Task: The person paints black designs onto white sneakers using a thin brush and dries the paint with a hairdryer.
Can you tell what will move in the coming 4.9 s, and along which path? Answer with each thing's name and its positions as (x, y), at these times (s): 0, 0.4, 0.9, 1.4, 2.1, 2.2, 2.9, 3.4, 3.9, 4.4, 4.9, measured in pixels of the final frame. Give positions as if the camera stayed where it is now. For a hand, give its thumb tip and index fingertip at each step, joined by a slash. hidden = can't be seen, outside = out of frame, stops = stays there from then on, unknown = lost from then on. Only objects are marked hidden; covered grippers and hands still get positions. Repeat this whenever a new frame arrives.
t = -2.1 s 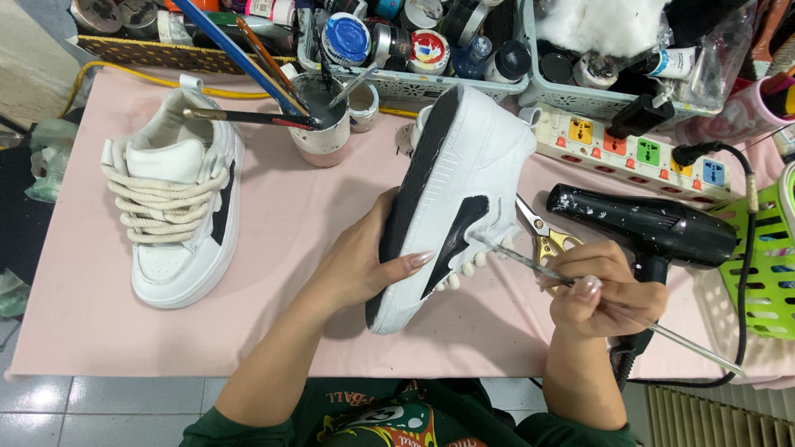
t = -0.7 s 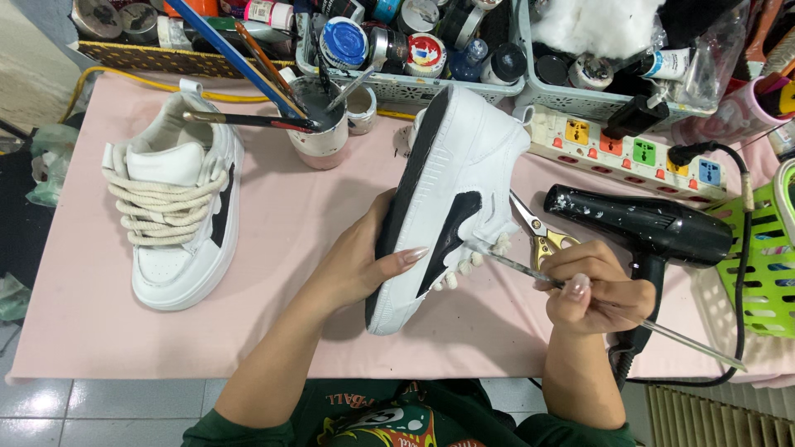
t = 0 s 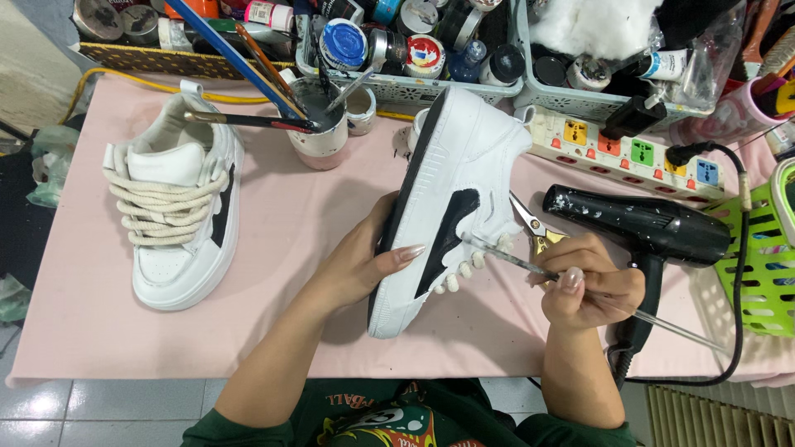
white sneaker with black wavy design: (447, 207) (448, 207) (450, 211) (450, 211) (440, 190) (434, 188) (435, 198) (436, 194) (435, 189) stops
thin clear-handled paintbrush: (596, 294) (603, 294) (605, 296) (608, 289) (674, 210) (670, 196) (606, 177) (616, 183) (612, 184) (618, 184) (619, 196)
left hand: (414, 257)/(406, 193) (413, 258)/(405, 193) (421, 264)/(407, 194) (420, 263)/(409, 193) (400, 245)/(399, 175) (393, 238)/(397, 173) (399, 252)/(393, 181) (406, 252)/(388, 178) stops
right hand: (578, 264)/(592, 273) (586, 262)/(605, 274) (579, 270)/(604, 272) (589, 261)/(608, 268) (691, 203)/(657, 207) (680, 186)/(657, 187) (528, 193)/(530, 200) (535, 195)/(538, 197) (543, 188)/(544, 188) (564, 175)/(562, 184) (556, 185)/(555, 192)

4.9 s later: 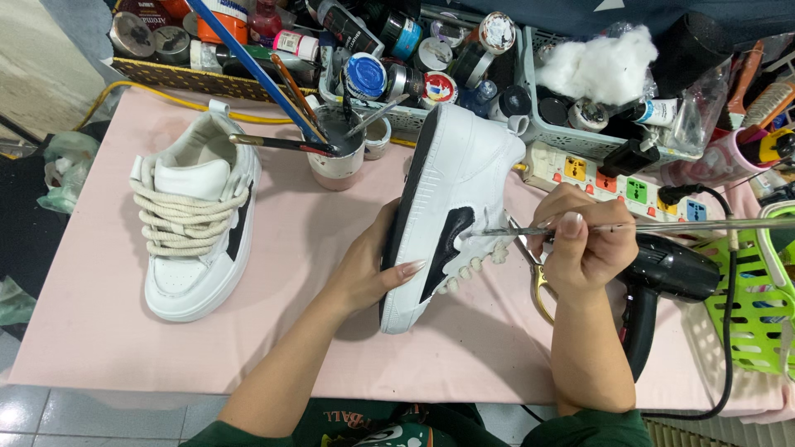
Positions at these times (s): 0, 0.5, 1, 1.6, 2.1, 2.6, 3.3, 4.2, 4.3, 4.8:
white sneaker with black wavy design: (451, 214) (446, 212) (425, 204) (370, 189) (338, 194) (352, 232) (399, 219) (426, 216) stops
thin clear-handled paintbrush: (631, 228) (649, 241) (733, 209) (546, 191) (602, 199) (677, 193) (501, 188) stops
black hair dryer: (656, 267) (656, 267) (656, 267) (656, 267) (656, 267) (656, 267) (654, 260) (701, 260) (698, 256) (663, 236)
left hand: (420, 270)/(404, 199) (415, 261)/(403, 200) (389, 240)/(411, 227) (422, 271)/(410, 226) (405, 256)/(389, 221) (434, 270)/(425, 235) (452, 283)/(444, 248) (437, 270)/(412, 215) (434, 267)/(409, 213) (432, 263)/(408, 210)
right hand: (572, 217)/(569, 223) (634, 219)/(624, 222) (740, 203)/(709, 191) (490, 293)/(528, 223) (531, 258)/(578, 204) (640, 177)/(640, 170) (621, 290)/(687, 290) (663, 295)/(695, 275) (663, 286)/(694, 262) (652, 272)/(682, 255)

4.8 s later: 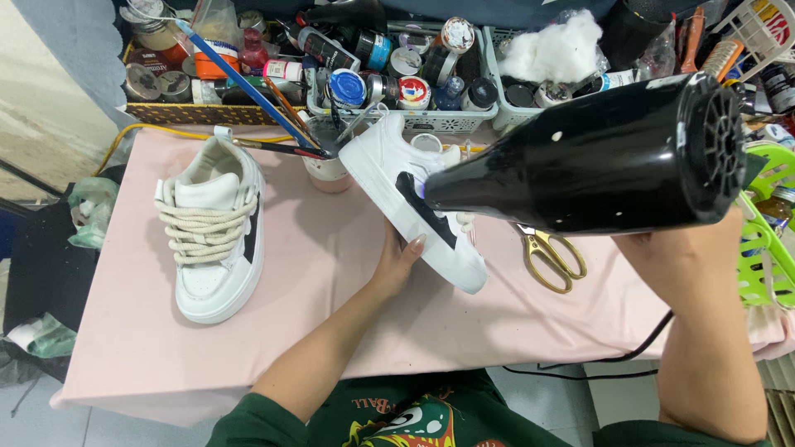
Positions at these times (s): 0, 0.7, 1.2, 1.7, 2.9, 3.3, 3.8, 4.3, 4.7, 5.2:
black hair dryer: (596, 161) (600, 153) (622, 148) (628, 169) (632, 194) (625, 179) (607, 179) (609, 187) (619, 186) (624, 175)
left hand: (422, 239)/(396, 199) (423, 240)/(399, 200) (425, 239)/(400, 198) (416, 238)/(393, 199) (401, 244)/(406, 212) (409, 246)/(406, 209) (409, 248)/(406, 208) (406, 237)/(403, 206) (403, 235)/(400, 205) (407, 247)/(406, 207)
right hand: (608, 207)/(627, 184) (602, 201)/(625, 179) (608, 197)/(632, 178) (620, 218)/(642, 201) (620, 234)/(645, 219) (613, 215)/(640, 195) (611, 198)/(630, 173) (621, 207)/(642, 176) (620, 219)/(643, 192) (616, 215)/(641, 193)

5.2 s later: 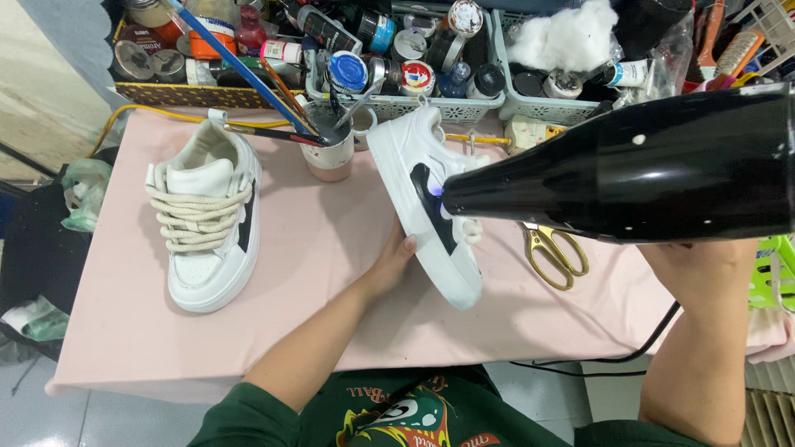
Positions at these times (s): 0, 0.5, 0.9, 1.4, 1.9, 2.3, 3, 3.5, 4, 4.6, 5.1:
white sneaker with black wavy design: (426, 202) (425, 203) (426, 202) (435, 211) (437, 208) (427, 194) (421, 220) (475, 205) (450, 184) (411, 177) (382, 148)
thin clear-handled paintbrush: (477, 152) (477, 152) (477, 152) (477, 152) (477, 152) (477, 152) (477, 152) hidden hidden (477, 156) (539, 160)
black hair dryer: (640, 171) (631, 179) (639, 192) (639, 187) (631, 203) stops
left hand: (409, 240)/(408, 198) (405, 240)/(406, 200) (402, 237)/(406, 202) (400, 236)/(419, 224) (442, 265)/(411, 200) (440, 262)/(396, 202) (430, 280)/(418, 240) (373, 265)/(382, 246) (381, 221)/(416, 197) (381, 235)/(389, 209) (357, 236)/(358, 197)
right hand: (628, 212)/(656, 190) (623, 223)/(655, 196) (629, 235)/(658, 220) (625, 233)/(636, 235) (595, 246)/(643, 225) (483, 271)/(507, 222) (493, 241)/(455, 212) (549, 203)/(502, 166) (502, 174)/(475, 155) (474, 178)/(486, 179) (543, 155)/(535, 145)

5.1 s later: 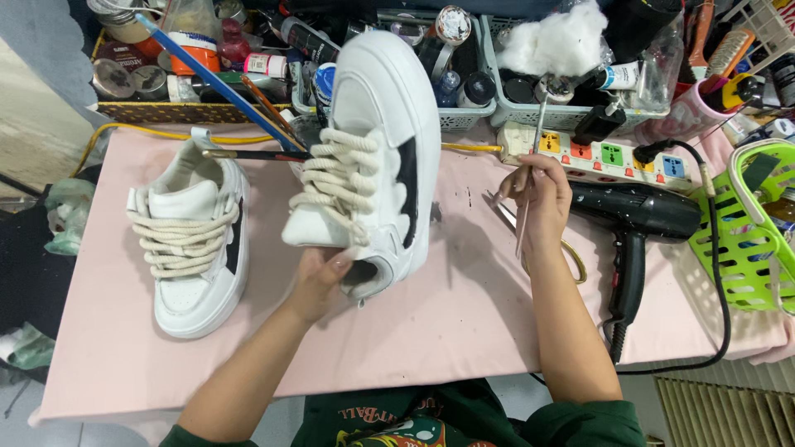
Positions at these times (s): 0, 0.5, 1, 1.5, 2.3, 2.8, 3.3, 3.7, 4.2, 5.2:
white sneaker with black wavy design: (370, 168) (335, 165) (380, 196) (388, 215) (390, 215) (392, 214) (391, 217) (389, 217) (395, 216) (386, 204)
thin clear-handled paintbrush: (530, 174) (459, 151) (541, 209) (583, 242) (524, 229) (565, 207) (531, 232) (605, 204) (621, 215) (579, 218)
small white jar of grey paint: hidden (417, 158) (475, 224) (489, 249) stops
left hand: (348, 258)/(349, 216) (302, 281)/(311, 217) (339, 267)/(358, 230) (339, 250)/(368, 230) (345, 254)/(369, 229) (346, 250)/(375, 230) (346, 252)/(374, 232) (346, 252)/(372, 230) (339, 249)/(365, 228) (331, 278)/(360, 240)
right hand: (535, 168)/(525, 159) (408, 173)/(460, 133) (479, 244)/(527, 219) (601, 237)/(590, 207) (491, 236)/(498, 234) (543, 204)/(539, 216) (494, 236)/(504, 232) (588, 194)/(580, 212) (612, 207)/(599, 213) (536, 215)/(558, 205)

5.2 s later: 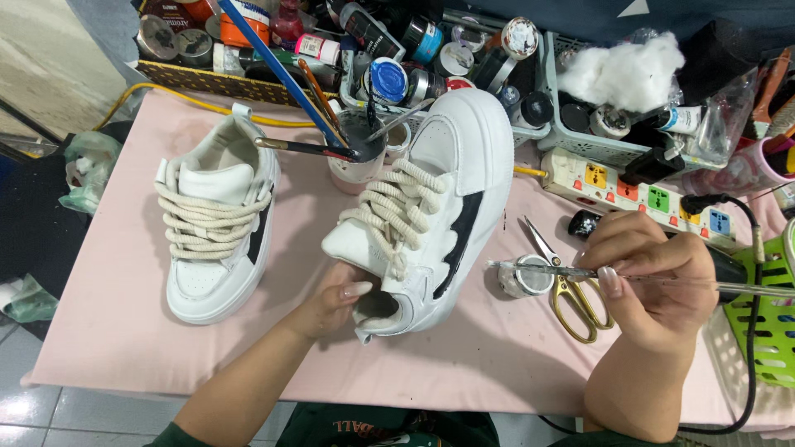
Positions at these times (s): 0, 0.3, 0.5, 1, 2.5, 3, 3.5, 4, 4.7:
white sneaker with black wavy design: (429, 217) (421, 213) (413, 214) (387, 228) (380, 275) (379, 275) (378, 267) stops
thin clear-handled paintbrush: (652, 279) (654, 291) (654, 331) (595, 422) outside outside outside outside outside
left hand: (362, 287)/(391, 248) (367, 291)/(393, 252) (361, 295)/(400, 263) (361, 305)/(385, 255) (362, 374)/(380, 313) (361, 368)/(380, 311) (381, 354)/(391, 318) (368, 354)/(383, 312) (376, 348)/(386, 314)
right hand: (607, 268)/(637, 264) (661, 271)/(689, 280) (654, 305)/(680, 320) (605, 412)/(640, 430) outside outside outside outside outside

